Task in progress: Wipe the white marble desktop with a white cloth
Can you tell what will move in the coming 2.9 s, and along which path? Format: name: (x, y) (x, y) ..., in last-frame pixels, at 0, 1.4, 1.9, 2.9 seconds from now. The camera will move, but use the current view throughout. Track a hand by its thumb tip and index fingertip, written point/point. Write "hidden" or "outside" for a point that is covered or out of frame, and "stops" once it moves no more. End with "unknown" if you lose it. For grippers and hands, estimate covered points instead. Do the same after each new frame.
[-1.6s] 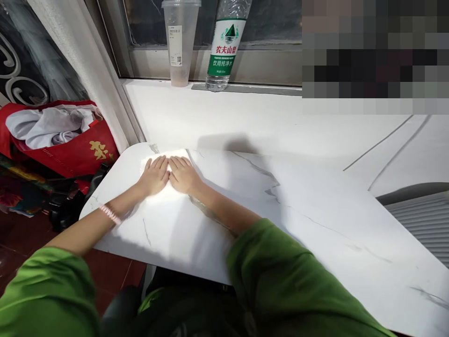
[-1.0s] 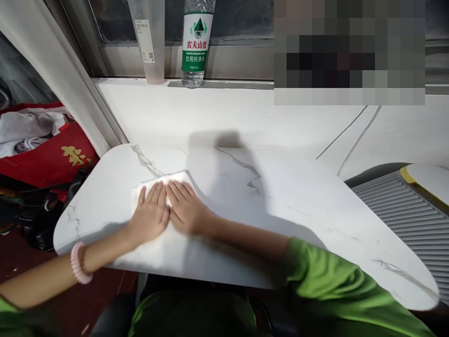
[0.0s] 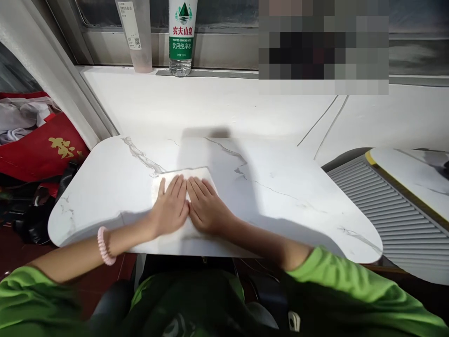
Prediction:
white folded cloth: (184, 205) (206, 180) (223, 206) (236, 197)
left hand: (186, 201)/(186, 182) (210, 176)/(210, 161) (229, 202)/(228, 181) (244, 193)/(239, 173)
right hand: (189, 205)/(186, 184) (213, 176)/(209, 161) (232, 201)/(224, 178) (245, 193)/(237, 174)

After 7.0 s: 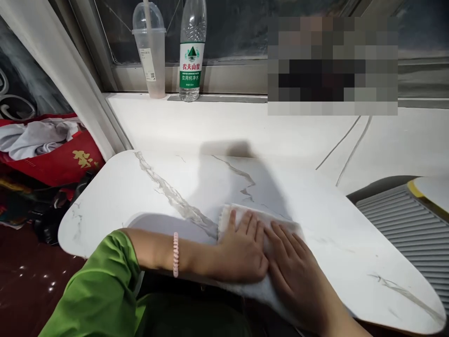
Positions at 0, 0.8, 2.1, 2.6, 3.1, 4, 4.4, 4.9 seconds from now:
white folded cloth: (261, 253) (263, 176) (309, 195) (301, 178) (299, 257) (265, 174) (259, 190) (232, 243)
left hand: (267, 253)/(262, 223) (272, 169)/(264, 159) (317, 189)/(304, 172) (309, 172)/(301, 160) (312, 254)/(303, 223) (272, 167)/(268, 157) (266, 186)/(262, 172) (237, 243)/(239, 217)
right hand: (269, 254)/(262, 224) (272, 167)/(264, 162) (321, 186)/(305, 175) (311, 171)/(301, 162) (314, 253)/(302, 226) (275, 167)/(267, 159) (270, 184)/(262, 174) (242, 242)/(235, 217)

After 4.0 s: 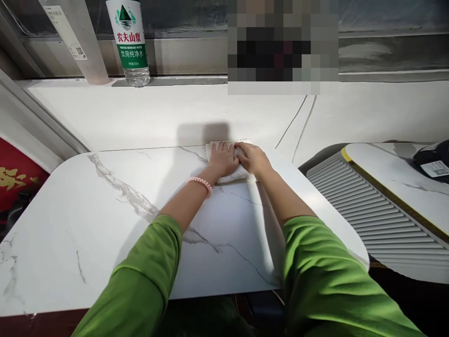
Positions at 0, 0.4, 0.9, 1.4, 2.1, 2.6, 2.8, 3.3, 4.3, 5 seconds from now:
white folded cloth: (232, 163) (227, 180) (205, 246) (193, 174) (186, 183) (166, 230) (166, 221) (171, 182) (146, 261) (133, 170)
left hand: (236, 155)/(232, 144) (232, 176)/(228, 162) (210, 245)/(209, 215) (192, 166)/(194, 155) (186, 175)/(187, 162) (164, 222)/(167, 201) (162, 210)/(164, 192) (166, 174)/(167, 163) (151, 253)/(153, 221) (132, 166)/(134, 155)
right hand: (239, 154)/(232, 147) (236, 174)/(228, 164) (213, 244)/(205, 217) (194, 169)/(188, 159) (189, 177)/(184, 167) (171, 217)/(163, 208) (189, 169)/(183, 163) (214, 119)/(223, 92) (148, 259)/(145, 226) (133, 164)/(133, 153)

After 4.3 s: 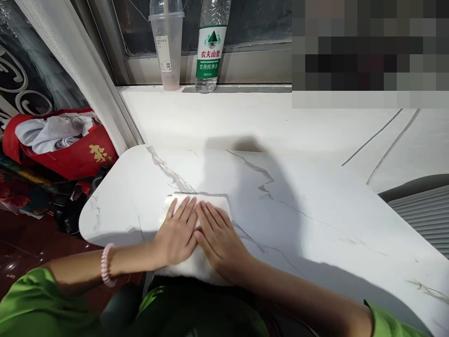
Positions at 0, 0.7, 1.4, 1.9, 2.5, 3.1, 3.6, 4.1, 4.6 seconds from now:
white folded cloth: (194, 236) (181, 161) (107, 216) (142, 169) (151, 187) (163, 195) (178, 162) (184, 236) (198, 174)
left hand: (199, 231)/(202, 206) (181, 158)/(184, 149) (108, 210)/(113, 195) (143, 166)/(146, 158) (150, 181)/(153, 170) (163, 190)/(166, 177) (178, 157)/(181, 150) (189, 231)/(190, 209) (194, 168)/(201, 160)
right hand: (198, 234)/(196, 207) (184, 156)/(183, 146) (106, 207)/(110, 192) (145, 165)/(145, 156) (153, 180)/(151, 168) (167, 190)/(165, 175) (184, 158)/(181, 149) (192, 232)/(186, 206) (199, 169)/(199, 160)

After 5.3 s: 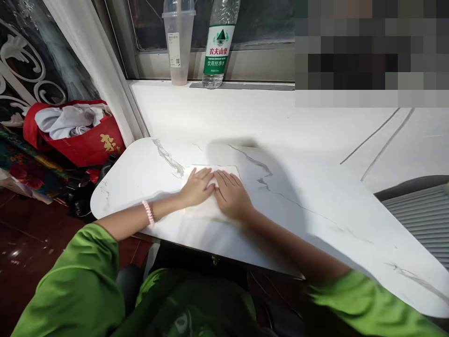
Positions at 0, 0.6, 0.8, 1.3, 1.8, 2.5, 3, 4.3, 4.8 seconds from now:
white folded cloth: (212, 192) (214, 199) (216, 166) (227, 164) (240, 225) (237, 157) (253, 221) (283, 238) (284, 181)
left hand: (213, 183)/(215, 173) (218, 193)/(221, 179) (218, 163)/(222, 154) (227, 159)/(231, 151) (244, 220)/(247, 200) (238, 151)/(241, 144) (263, 217)/(262, 195) (301, 241)/(300, 215) (298, 178)/(299, 166)
right hand: (216, 186)/(214, 173) (223, 193)/(216, 177) (222, 162)/(218, 153) (232, 160)/(229, 150) (248, 221)/(242, 197) (244, 152)/(236, 144) (264, 214)/(255, 190) (303, 236)/(294, 202) (300, 176)/(289, 164)

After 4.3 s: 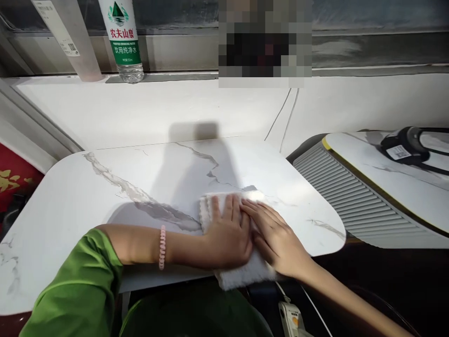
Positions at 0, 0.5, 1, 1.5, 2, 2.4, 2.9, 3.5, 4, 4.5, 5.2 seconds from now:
white folded cloth: (239, 237) (228, 174) (225, 165) (295, 212) (262, 171) (247, 156) (257, 217) (232, 190) (210, 157) (213, 209) (179, 168)
left hand: (252, 234)/(246, 206) (238, 169)/(236, 156) (231, 158)/(227, 146) (310, 204)/(295, 182) (271, 165)/(264, 152) (254, 148)/(249, 139) (270, 214)/(261, 192) (242, 186)/(239, 170) (212, 150)/(212, 141) (217, 207)/(216, 186) (178, 166)/(180, 154)
right hand: (252, 229)/(237, 201) (239, 167)/(228, 156) (234, 157)/(226, 146) (309, 202)/(293, 181) (274, 163)/(264, 152) (255, 146)/(248, 138) (270, 214)/(262, 190) (243, 185)/(237, 169) (215, 150)/(211, 141) (219, 206)/(213, 184) (181, 164)/(178, 154)

